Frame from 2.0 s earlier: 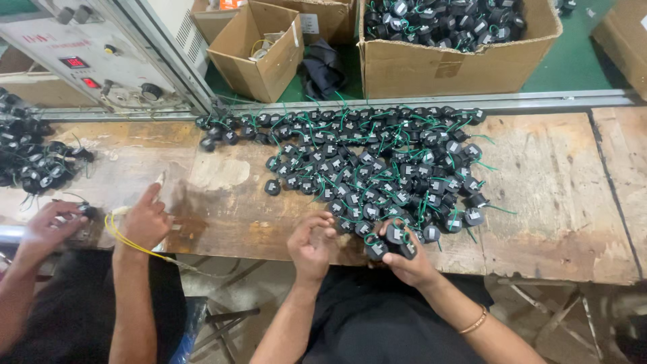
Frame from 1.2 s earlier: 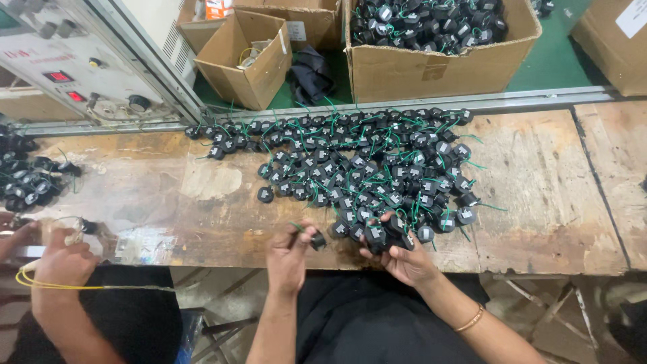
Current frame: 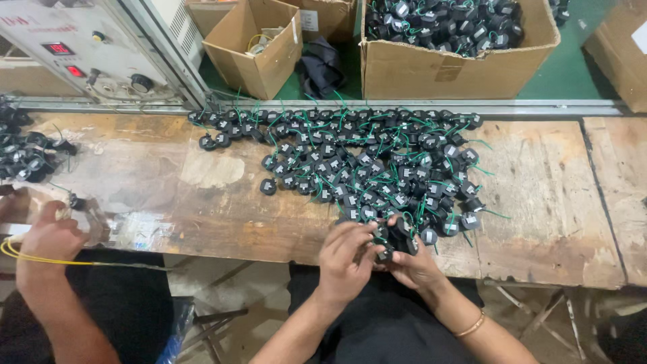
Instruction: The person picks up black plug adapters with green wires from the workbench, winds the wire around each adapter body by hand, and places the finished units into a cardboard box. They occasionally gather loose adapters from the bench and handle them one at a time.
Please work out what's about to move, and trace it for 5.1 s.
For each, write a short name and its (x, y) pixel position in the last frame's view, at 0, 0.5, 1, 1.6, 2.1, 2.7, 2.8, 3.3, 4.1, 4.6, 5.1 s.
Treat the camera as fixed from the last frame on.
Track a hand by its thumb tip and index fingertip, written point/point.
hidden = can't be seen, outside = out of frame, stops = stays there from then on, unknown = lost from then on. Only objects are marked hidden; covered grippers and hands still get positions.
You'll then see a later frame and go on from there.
bunch of black adapters: (398, 236) (423, 20) hidden hidden hidden hidden hidden hidden hidden hidden hidden
black adapter with green wire: (343, 226) (346, 226) (350, 229) (355, 251) (363, 249) (371, 259) (369, 260) (370, 258) hidden hidden hidden
black adapter with green wire: hidden hidden hidden hidden hidden hidden hidden (354, 250) (371, 257) hidden hidden
black adapter with green wire: hidden hidden hidden hidden hidden hidden hidden (287, 182) (290, 183) (367, 254) (365, 259)
left hand: (376, 246)/(368, 237) (343, 232)/(335, 224) (356, 242)/(349, 226) (357, 246)/(354, 235) (344, 247)/(354, 238) (319, 210)/(321, 209) (313, 197)/(312, 190) (345, 240)/(353, 231) (310, 187)/(299, 177) (355, 236)/(355, 229) (359, 249)/(347, 239)
right hand: (396, 256)/(391, 224) (430, 7)/outside (372, 84)/(369, 73) (355, 268)/(352, 237) (358, 260)/(355, 250) (357, 269)/(360, 253) (357, 268)/(356, 251) (358, 270)/(358, 237) (362, 268)/(358, 249) (362, 277)/(361, 242) (359, 276)/(362, 250)

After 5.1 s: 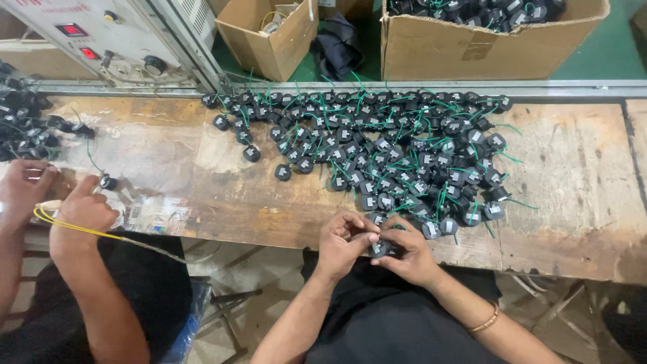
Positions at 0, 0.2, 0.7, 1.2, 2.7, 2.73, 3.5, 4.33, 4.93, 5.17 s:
black adapter with green wire: (381, 247) (402, 239) (409, 249) (408, 253) hidden hidden hidden hidden hidden hidden
black adapter with green wire: (303, 165) (303, 165) (315, 212) (390, 247) hidden hidden hidden hidden hidden hidden
bunch of black adapters: hidden hidden hidden hidden (406, 231) (405, 232) (407, 240) (444, 30) hidden hidden
black adapter with green wire: hidden hidden hidden hidden (336, 225) (346, 234) (381, 245) hidden hidden hidden
left hand: (374, 236)/(362, 226) (340, 186)/(336, 180) (322, 212)/(318, 194) (390, 235)/(393, 224) (339, 218)/(340, 209) (348, 226)/(349, 216) (380, 242)/(368, 231) (326, 215)/(323, 211) (329, 221)/(326, 219) (329, 221)/(326, 218)
right hand: (374, 263)/(378, 237) (385, 255)/(392, 236) (385, 260)/(388, 243) (381, 263)/(386, 234) (411, 245)/(398, 221) (409, 246)/(396, 222) (386, 256)/(389, 232) (417, 57)/(435, 25) outside unknown

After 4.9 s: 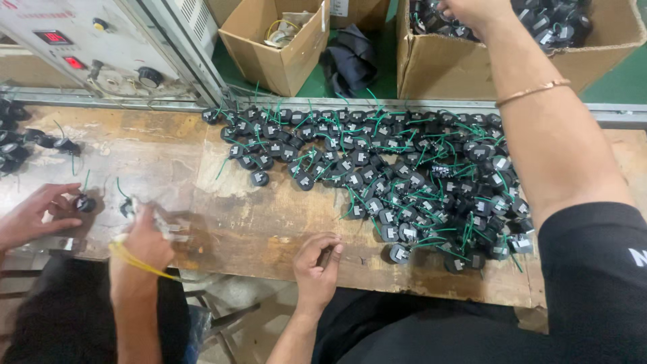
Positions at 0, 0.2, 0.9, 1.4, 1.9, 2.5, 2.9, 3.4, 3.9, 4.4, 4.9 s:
black adapter with green wire: (398, 254) (398, 254) (398, 254) (383, 278) (401, 276) (402, 277) hidden hidden hidden hidden hidden
black adapter with green wire: hidden hidden hidden (353, 209) (353, 209) (362, 207) (405, 273) (394, 273) (399, 280) hidden hidden
black adapter with green wire: hidden hidden hidden hidden hidden hidden (349, 226) (349, 226) (340, 222) (403, 267) (407, 278)
left hand: (340, 246)/(337, 243) (340, 246)/(336, 242) (343, 240)/(333, 225) (383, 256)/(386, 254) (404, 277)/(392, 271) (360, 213)/(370, 203) (398, 251)/(395, 244) (394, 263)/(377, 263) (330, 230)/(337, 218) (391, 254)/(394, 251) (396, 247)/(382, 245)

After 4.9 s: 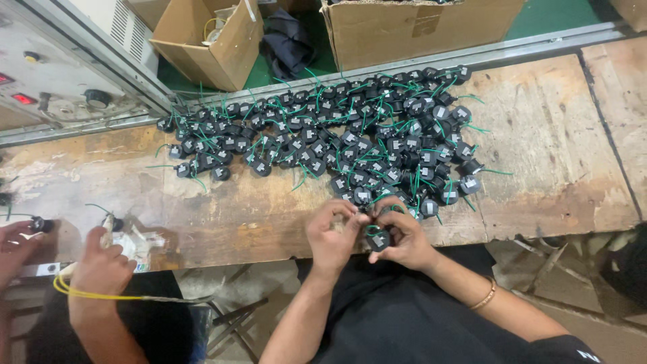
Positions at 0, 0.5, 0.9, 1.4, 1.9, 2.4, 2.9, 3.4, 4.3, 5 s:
black adapter with green wire: (378, 240) (399, 239) (391, 238) (387, 246) hidden hidden hidden hidden hidden hidden
black adapter with green wire: hidden (308, 212) (355, 240) (368, 242) hidden hidden hidden hidden hidden hidden
bunch of black adapters: hidden hidden hidden hidden (390, 230) (391, 221) (402, 219) (400, 225) (400, 217) (396, 218)
black adapter with green wire: hidden hidden hidden hidden hidden (351, 224) (375, 234) (378, 243) hidden hidden
black adapter with green wire: hidden hidden hidden hidden hidden hidden hidden (358, 216) (379, 239) (375, 237)
left hand: (362, 213)/(349, 214) (319, 208)/(309, 197) (347, 224)/(347, 218) (367, 235)/(353, 226) (348, 198)/(336, 181) (347, 225)/(343, 213) (367, 238)/(361, 231) (348, 224)/(355, 210) (378, 225)/(373, 219) (372, 231)/(359, 230)
right hand: (370, 258)/(378, 230) (380, 256)/(376, 239) (367, 255)/(363, 220) (366, 252)/(366, 227) (393, 245)/(372, 226) (390, 241)/(377, 214) (387, 240)/(383, 215) (392, 248)/(381, 225) (389, 241)/(387, 208) (384, 243)/(386, 214)

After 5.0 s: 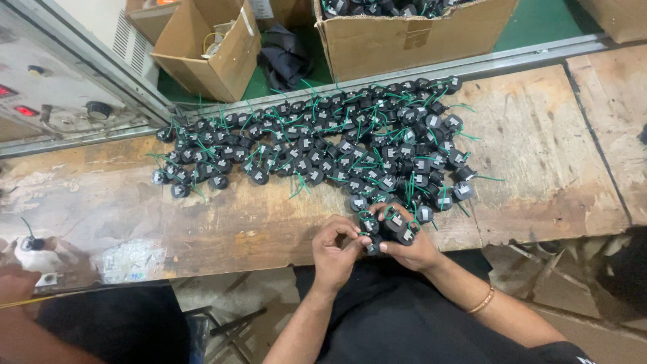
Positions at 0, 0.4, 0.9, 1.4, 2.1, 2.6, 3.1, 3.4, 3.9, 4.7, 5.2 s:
black adapter with green wire: (357, 203) (357, 203) (360, 203) (344, 222) (368, 238) (374, 247) (372, 239) (380, 245) hidden hidden hidden
black adapter with green wire: hidden hidden hidden hidden hidden hidden (341, 223) (365, 241) (369, 246) hidden hidden
left hand: (369, 239)/(356, 238) (346, 228)/(338, 219) (364, 226)/(361, 198) (356, 224)/(346, 209) (362, 243)/(360, 234) (343, 195)/(343, 184) (338, 207)/(337, 197) (357, 231)/(361, 222) (372, 229)/(359, 221) (360, 224)/(362, 217) (362, 227)/(352, 223)
right hand: (381, 250)/(383, 221) (386, 247)/(384, 215) outside (367, 260)/(362, 256) (366, 253)/(359, 230) (363, 259)/(363, 239) (364, 255)/(358, 215) (368, 252)/(359, 228) (365, 261)/(362, 233) (364, 258)/(358, 229) (361, 261)/(361, 235)

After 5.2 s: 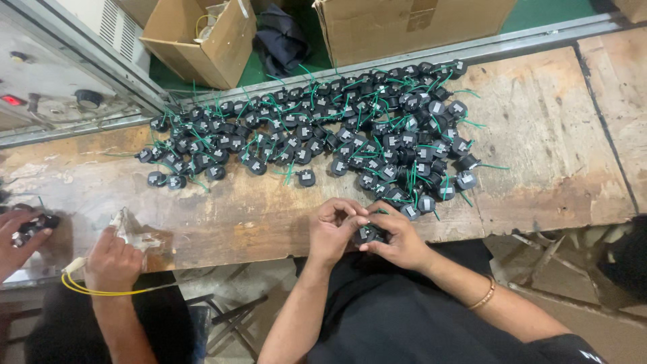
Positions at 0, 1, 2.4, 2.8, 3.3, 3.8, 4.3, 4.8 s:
black adapter with green wire: hidden hidden hidden hidden (392, 227) (396, 218) (401, 212) (403, 210)
black adapter with green wire: (370, 235) (383, 236) (410, 266) (406, 269) (198, 265) outside (83, 300) (94, 297)
left hand: (362, 217)/(352, 212) (333, 210)/(336, 202) (362, 264)/(366, 266) (357, 270)/(366, 277) (173, 306)/(187, 298) outside (42, 312)/(43, 305) (51, 306)/(65, 296)
right hand: (362, 251)/(362, 225) (396, 255)/(372, 230) (442, 250)/(396, 278) (431, 251)/(397, 283) (386, 235)/(374, 226) (388, 223)/(381, 218) (392, 219)/(385, 214) (393, 218)/(387, 213)

